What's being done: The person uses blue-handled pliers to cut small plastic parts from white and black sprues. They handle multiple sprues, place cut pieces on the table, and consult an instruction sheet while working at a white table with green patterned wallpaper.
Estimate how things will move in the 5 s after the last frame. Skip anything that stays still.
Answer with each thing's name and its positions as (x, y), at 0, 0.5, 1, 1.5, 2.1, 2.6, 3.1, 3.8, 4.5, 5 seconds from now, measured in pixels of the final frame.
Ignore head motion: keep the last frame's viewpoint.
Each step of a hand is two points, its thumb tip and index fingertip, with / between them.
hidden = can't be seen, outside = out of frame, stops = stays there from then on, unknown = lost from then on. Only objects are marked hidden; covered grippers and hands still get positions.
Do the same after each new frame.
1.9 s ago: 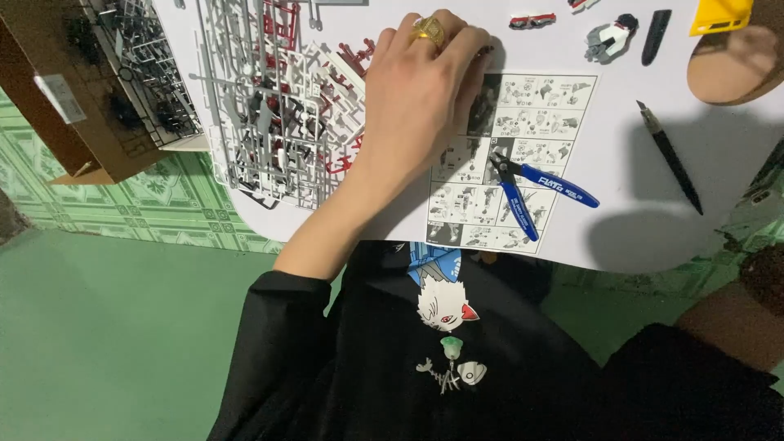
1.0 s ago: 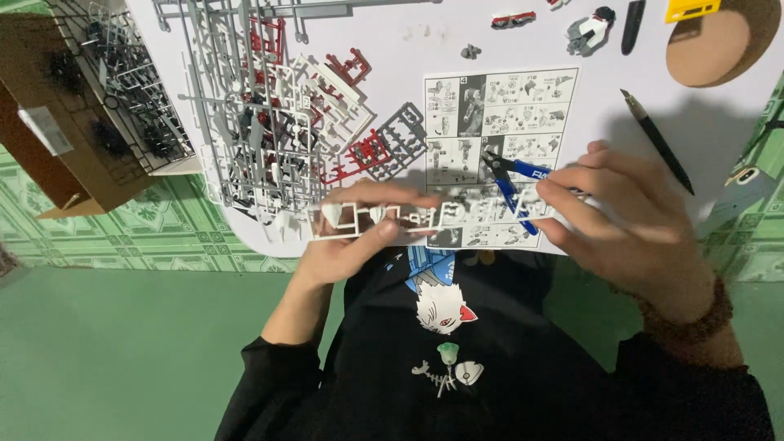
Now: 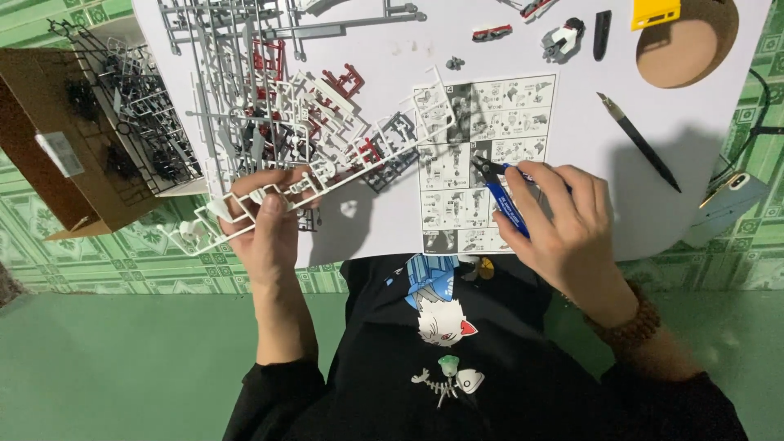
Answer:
long white sprue: (316, 175) (379, 178) (443, 197) (453, 200) (438, 202) (435, 200) (440, 199) (439, 202) (430, 214) (421, 252)
blue-handled pliers: (505, 190) (559, 191) (634, 204) (651, 207) (636, 210) (626, 204) (626, 197) (629, 200) (621, 216) (640, 236)
left hand: (278, 197)/(279, 179) (324, 188)/(329, 173) (424, 207)/(444, 187) (433, 227)/(452, 188) (471, 224)/(486, 189) (471, 220)/(475, 180) (468, 222)/(465, 179) (463, 224)/(472, 181) (459, 236)/(473, 202) (442, 295)/(464, 246)
right hand: (500, 199)/(511, 173) (557, 206)/(561, 170) (623, 186)/(633, 189) (624, 196)/(629, 201) (605, 206)/(607, 187) (606, 213)/(646, 198) (612, 202)/(613, 168) (635, 183)/(613, 168) (603, 199)/(597, 208) (617, 237)/(652, 247)

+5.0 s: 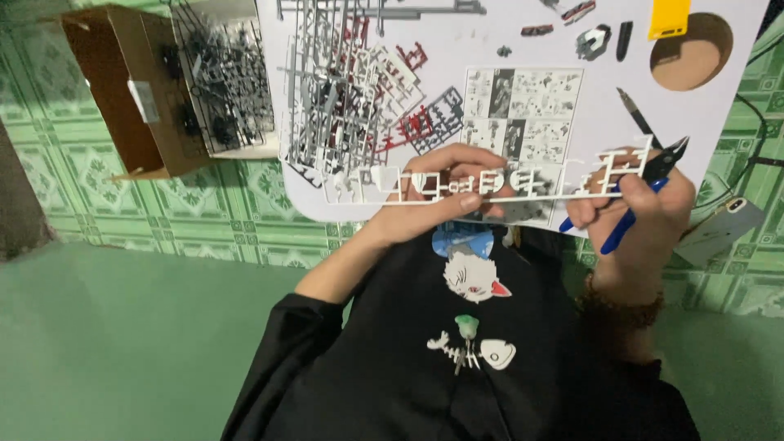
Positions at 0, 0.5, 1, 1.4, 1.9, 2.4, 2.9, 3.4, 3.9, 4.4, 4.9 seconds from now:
long white sprue: (463, 184) (454, 190) (471, 165) (475, 123) (473, 89) (475, 81) (475, 93) (463, 156) (477, 153) (485, 161) (492, 157)
blue-handled pliers: (639, 190) (604, 205) (619, 193) (611, 170) (591, 174) (604, 158) (602, 159) (614, 167) (627, 152) (562, 165) (554, 152)
left hand: (483, 199)/(503, 166) (476, 200)/(489, 180) (488, 168)/(499, 146) (492, 138)/(500, 115) (487, 98)/(497, 74) (487, 88)/(497, 84) (486, 99)/(489, 104) (502, 143)/(497, 137) (514, 157)/(516, 144) (519, 173)/(524, 152) (525, 174)/(532, 150)
right hand: (620, 188)/(648, 195) (586, 195)/(572, 194) (596, 203)/(613, 176) (590, 165)/(574, 182) (574, 175)/(557, 191) (590, 156)/(573, 159) (583, 159)/(569, 156) (591, 158)/(586, 176) (673, 142)/(625, 113) (534, 183)/(541, 131) (552, 158)/(533, 117)

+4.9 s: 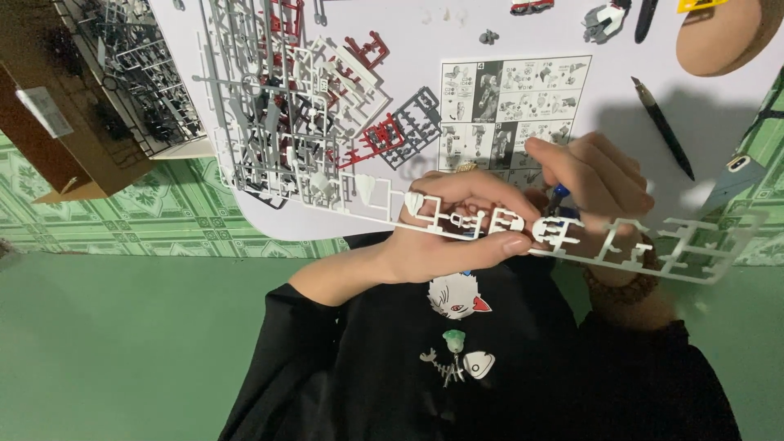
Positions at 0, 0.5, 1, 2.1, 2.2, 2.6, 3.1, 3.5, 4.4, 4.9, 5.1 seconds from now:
long white sprue: (480, 220) (485, 226) (485, 233) (491, 259) (492, 266) (490, 295) (484, 285) (487, 274) (486, 254) (482, 242) (482, 246)
blue-handled pliers: (559, 202) (565, 208) (565, 214) (568, 230) (570, 235) (569, 254) (566, 257) (564, 252) (567, 235) (560, 215) (561, 216)
left hand: (523, 245)/(532, 216) (530, 249)/(538, 221) (531, 259)/(540, 230) (551, 284)/(556, 255) (556, 292)/(559, 265) (555, 318)/(559, 299) (540, 309)/(550, 288) (537, 298)/(545, 273) (536, 283)/(544, 260) (532, 265)/(536, 244) (533, 268)/(538, 248)
right hand: (557, 221)/(530, 143) (523, 215)/(538, 152) (526, 214)/(537, 153) (528, 208)/(537, 178) (529, 215)/(541, 181) (525, 243)/(543, 187) (534, 246)/(539, 194) (526, 242)/(530, 184) (547, 246)/(528, 176) (535, 262)/(528, 162) (529, 265)/(529, 164)

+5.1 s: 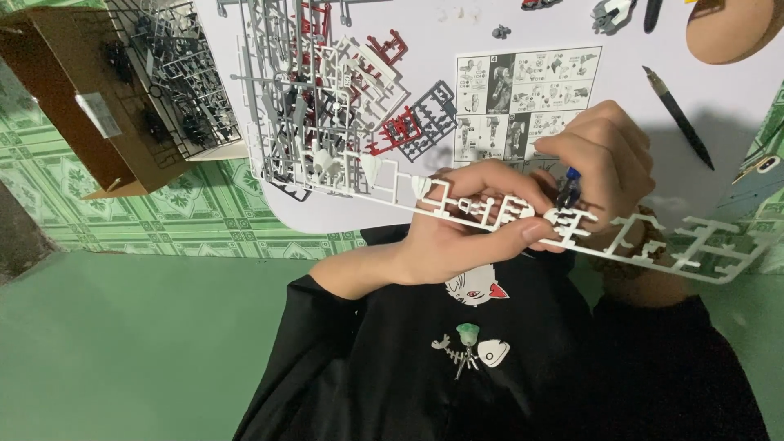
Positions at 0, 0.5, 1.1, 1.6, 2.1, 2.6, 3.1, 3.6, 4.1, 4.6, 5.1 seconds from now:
long white sprue: (491, 211) (492, 215) (489, 214) (491, 212) (489, 202) (491, 202) (489, 201) (491, 202) (489, 199) (490, 192) (492, 192)
left hand: (540, 231)/(544, 209) (541, 231)/(544, 209) (542, 232)/(544, 212) (540, 230)/(542, 211) (538, 223)/(543, 204) (538, 229)/(544, 206) (536, 228)/(542, 205) (537, 221)/(542, 200) stops
right hand: (538, 234)/(539, 143) (538, 218)/(539, 141) (543, 167)/(534, 146) (544, 171)/(539, 154) (546, 224)/(535, 140) (553, 218)/(534, 136) (545, 226)/(534, 139) (536, 233)/(536, 139) (536, 211)/(534, 145) (530, 229)/(533, 140) (539, 241)/(536, 142)

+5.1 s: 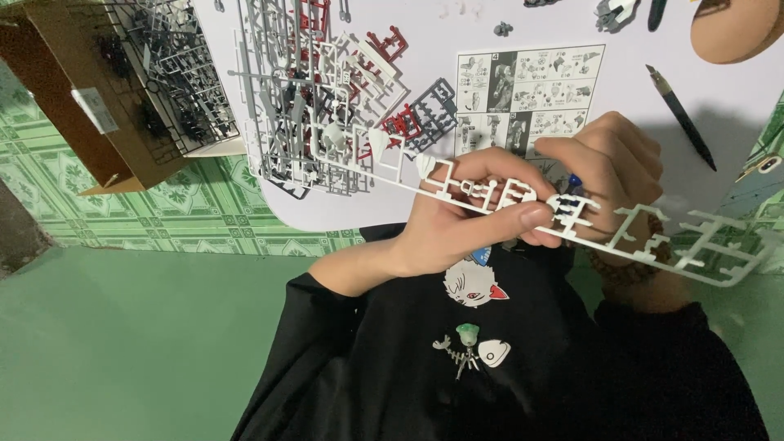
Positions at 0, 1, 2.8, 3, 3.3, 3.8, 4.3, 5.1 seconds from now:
long white sprue: (494, 192) (481, 177) hidden outside outside (736, 11) (735, 2) (735, 2)
blue-handled pliers: (572, 185) (647, 151) hidden (779, 151) outside hidden hidden (639, 154)
left hand: (538, 217)/(547, 197) (522, 193)/(525, 177) (524, 123)/(552, 107) (511, 126)/(542, 104) (504, 122)/(531, 99) (497, 133)/(505, 110) (468, 149)/(475, 132) (483, 159)/(496, 140)
right hand: (541, 242)/(538, 141) (660, 165)/(600, 137) unknown

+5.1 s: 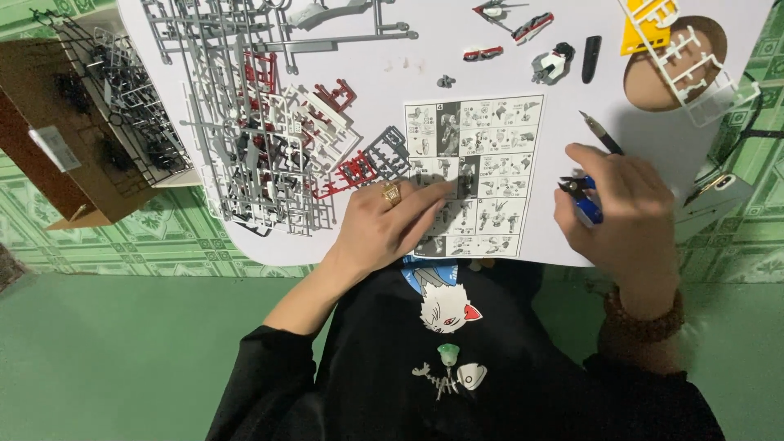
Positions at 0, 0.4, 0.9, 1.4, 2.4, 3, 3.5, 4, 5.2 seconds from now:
blue-handled pliers: (583, 197) (554, 198) (530, 189) (518, 182) (525, 180) stops
large light-gray sprue: (247, 126) (247, 126) (247, 126) (247, 126) (247, 126) (249, 145) (203, 176) (183, 163) (211, 156)
left hand: (437, 203)/(448, 186) (433, 199)/(441, 183) (349, 236)/(356, 215) (155, 218)/(162, 204) (196, 197)/(200, 188) (185, 197)/(189, 188) (164, 218)/(180, 209) (146, 208)/(167, 201) (159, 195)/(183, 196)
right hand: (569, 187)/(574, 153) (549, 194)/(543, 149) (528, 197)/(528, 154) (507, 203)/(528, 157) (322, 213)/(322, 212) (309, 210)/(306, 220) (285, 260)/(296, 267) (302, 230)/(300, 228) (296, 210)/(300, 209)

